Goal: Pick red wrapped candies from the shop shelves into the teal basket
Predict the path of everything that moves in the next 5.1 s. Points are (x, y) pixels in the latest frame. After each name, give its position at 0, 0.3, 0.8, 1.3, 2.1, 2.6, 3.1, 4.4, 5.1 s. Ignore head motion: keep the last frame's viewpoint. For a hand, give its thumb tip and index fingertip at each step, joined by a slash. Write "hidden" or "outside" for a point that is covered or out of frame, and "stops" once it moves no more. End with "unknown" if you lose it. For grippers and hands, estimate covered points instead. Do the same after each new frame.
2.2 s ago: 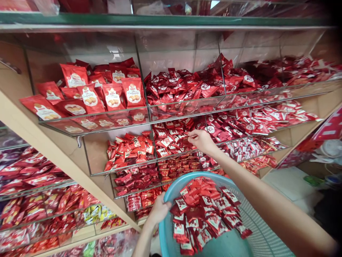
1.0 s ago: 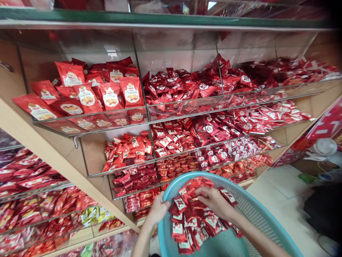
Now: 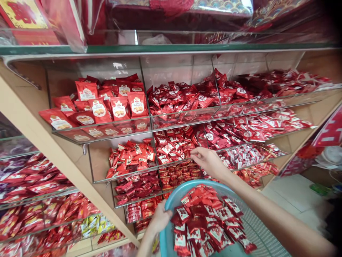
teal plastic basket: (219, 228) (215, 224) (214, 223) (223, 232) (230, 239) (229, 238) (229, 238) (229, 233) (227, 236)
red candy with square white label: hidden hidden (172, 151) (183, 146) (224, 199) (224, 199) (224, 199) hidden hidden
right hand: (193, 156)/(190, 155) (175, 154)/(180, 157) (173, 158)/(175, 154) (181, 143)/(182, 146) (231, 205)/(230, 210) unknown

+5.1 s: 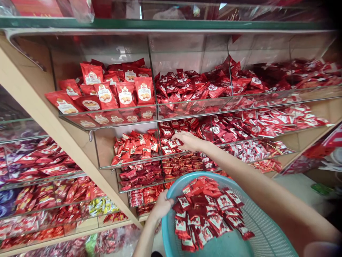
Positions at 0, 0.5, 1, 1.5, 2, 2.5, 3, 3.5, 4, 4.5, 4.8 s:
teal plastic basket: (224, 223) (227, 224) (227, 224) (225, 219) (223, 216) (215, 213) (214, 216) (218, 224) (221, 226) (228, 225) (228, 225)
red candy with square white label: (176, 142) (184, 143) (184, 197) (179, 200) stops
red candy with square white label: hidden hidden hidden hidden hidden hidden (180, 140) (181, 139) (189, 142) (194, 193) (191, 198)
right hand: (180, 145)/(173, 140) (190, 147)/(185, 141) (188, 202)/(184, 194) (173, 211)/(177, 198) (177, 199)/(177, 196) (180, 140)/(183, 135) (179, 141)/(182, 136) (180, 141)/(183, 135) (189, 146)/(191, 138) (196, 195)/(195, 189) (193, 200)/(192, 195)

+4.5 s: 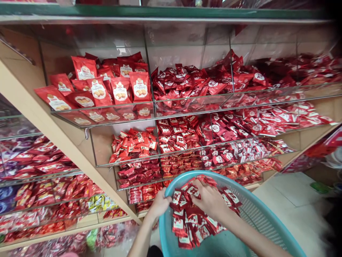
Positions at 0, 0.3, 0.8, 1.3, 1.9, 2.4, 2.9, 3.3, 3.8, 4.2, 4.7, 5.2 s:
teal plastic basket: (226, 223) (226, 223) (225, 223) (224, 222) (225, 221) (224, 220) (223, 219) (224, 222) (223, 232) (219, 239) (228, 255) (260, 236)
red candy with square white label: (176, 198) (176, 197) (176, 197) (176, 196) (176, 196) (176, 197) (175, 197) (176, 198) (174, 204) (170, 211) (175, 220) (202, 212)
red candy with square white label: (192, 191) (189, 197) (187, 199) (185, 199) (184, 200) (185, 201) (184, 199) (185, 201) (183, 207) (180, 215) (186, 227) (213, 214)
left hand: (170, 200)/(173, 196) (170, 200)/(173, 196) (170, 200)/(172, 196) (170, 200)/(173, 195) (170, 199)/(172, 196) (170, 199)/(173, 195) (170, 199)/(173, 195) (170, 201)/(173, 198) (168, 207)/(172, 204) (164, 213)/(169, 209) (168, 221)/(173, 218) (197, 215)/(200, 209)
right hand: (194, 193)/(193, 187) (191, 199)/(190, 193) (187, 197)/(188, 193) (181, 203)/(187, 196) (184, 209)/(184, 198) (184, 208)/(185, 198) unknown

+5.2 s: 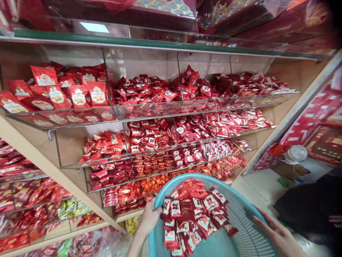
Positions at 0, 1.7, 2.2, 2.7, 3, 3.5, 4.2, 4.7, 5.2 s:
teal plastic basket: (208, 223) (214, 210) (217, 206) (218, 206) (219, 206) (216, 202) (212, 201) (210, 198) (209, 196)
red candy with square white label: (166, 207) (173, 202) (177, 199) (178, 199) (180, 198) (180, 198) (175, 193) (174, 194) (173, 194)
red candy with square white label: (175, 208) (182, 202) (185, 199) (186, 198) (188, 198) (188, 197) (183, 192) stops
left hand: (161, 210)/(165, 205) (169, 205)/(170, 198) (173, 201)/(173, 193) (175, 202)/(176, 196) (177, 200)/(177, 195) (175, 200)/(176, 193) (174, 190)/(176, 189) (177, 171)/(173, 178) (177, 173)/(172, 177)
right hand: (255, 218)/(249, 207) (246, 195)/(241, 188) (247, 193)/(242, 187) (247, 192)/(242, 185) (250, 193)/(245, 186) (249, 193)/(243, 187) (243, 191)/(238, 186) (239, 182)/(236, 180) (205, 132)/(206, 127)

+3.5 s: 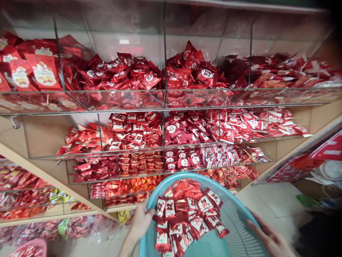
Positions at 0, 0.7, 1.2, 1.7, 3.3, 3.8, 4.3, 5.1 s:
teal plastic basket: (202, 223) (198, 220) (196, 215) (197, 212) (200, 224) (198, 216) (198, 211) (197, 210)
red candy with square white label: (160, 208) (157, 201) stops
red candy with square white label: (170, 208) (166, 202) stops
crimson candy with round label: hidden hidden hidden (202, 132) outside (175, 241) (176, 226) hidden
left hand: (154, 210)/(158, 202) (154, 199)/(157, 197) (164, 176)/(160, 182) stops
right hand: (249, 220)/(243, 209) (241, 216)/(237, 206) (238, 204)/(235, 199) (201, 135)/(203, 129) (182, 251)/outside unknown

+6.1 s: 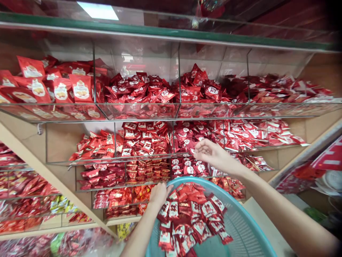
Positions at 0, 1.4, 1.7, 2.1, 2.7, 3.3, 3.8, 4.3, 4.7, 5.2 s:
teal plastic basket: (207, 226) (207, 222) (208, 221) (209, 217) (208, 217) (208, 224) (209, 224) (208, 221) (207, 220) (207, 218)
crimson candy with round label: hidden hidden hidden hidden (191, 133) (192, 187) (189, 213) (187, 237) hidden hidden

